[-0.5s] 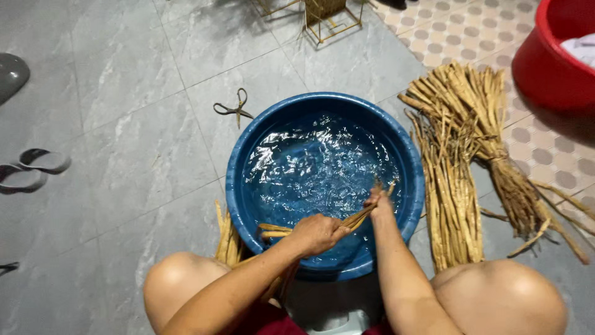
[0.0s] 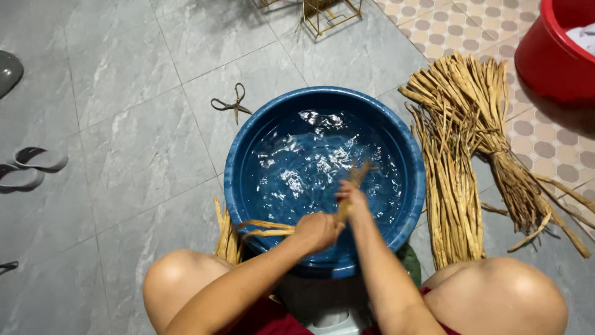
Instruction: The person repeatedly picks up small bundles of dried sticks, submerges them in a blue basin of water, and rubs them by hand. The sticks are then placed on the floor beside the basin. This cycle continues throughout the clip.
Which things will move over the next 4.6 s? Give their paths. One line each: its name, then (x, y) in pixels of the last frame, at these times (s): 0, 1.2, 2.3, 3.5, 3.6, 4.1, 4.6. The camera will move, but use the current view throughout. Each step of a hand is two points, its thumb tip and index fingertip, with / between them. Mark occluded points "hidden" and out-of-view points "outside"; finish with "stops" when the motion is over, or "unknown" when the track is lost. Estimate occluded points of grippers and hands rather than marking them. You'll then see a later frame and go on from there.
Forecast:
small bundle of dried sticks: (321, 223) (315, 203) (300, 193) (306, 185) (307, 185) (316, 188) (314, 186)
left hand: (342, 226)/(331, 227) (328, 196)/(324, 205) (320, 199)/(322, 203) (333, 207)/(343, 209) (334, 205)/(342, 212) (331, 229)/(337, 227) (319, 212)/(327, 220)
right hand: (342, 175)/(336, 174) (336, 167)/(325, 165) (308, 220)/(309, 215) (324, 195)/(321, 196) (328, 194)/(326, 199) (316, 203)/(314, 198) (315, 200)/(314, 201)

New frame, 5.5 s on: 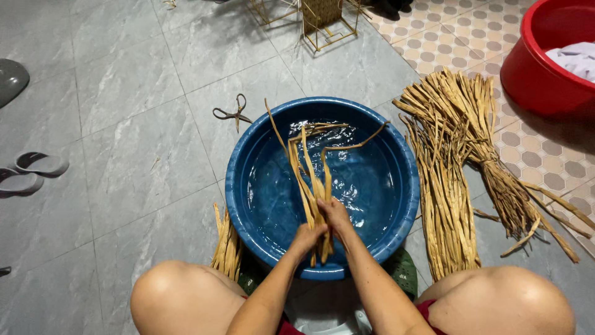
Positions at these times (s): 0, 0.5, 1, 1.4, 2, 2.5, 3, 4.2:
small bundle of dried sticks: (311, 191) (311, 185) (309, 190) (318, 192) (323, 186) (341, 195) (356, 213) (329, 196)
left hand: (327, 224)/(328, 228) (317, 234)/(314, 236) (324, 222)/(328, 227) (332, 238)/(327, 249) (305, 213)/(304, 225) (309, 233)/(312, 234) (328, 256)/(325, 260) (328, 247)/(320, 253)
right hand: (316, 198)/(314, 195) (329, 214)/(331, 216) (314, 205)/(309, 217) (318, 198)/(315, 201) (310, 196)/(302, 193) (351, 179)/(347, 172) (368, 181)/(362, 179) (327, 191)/(319, 194)

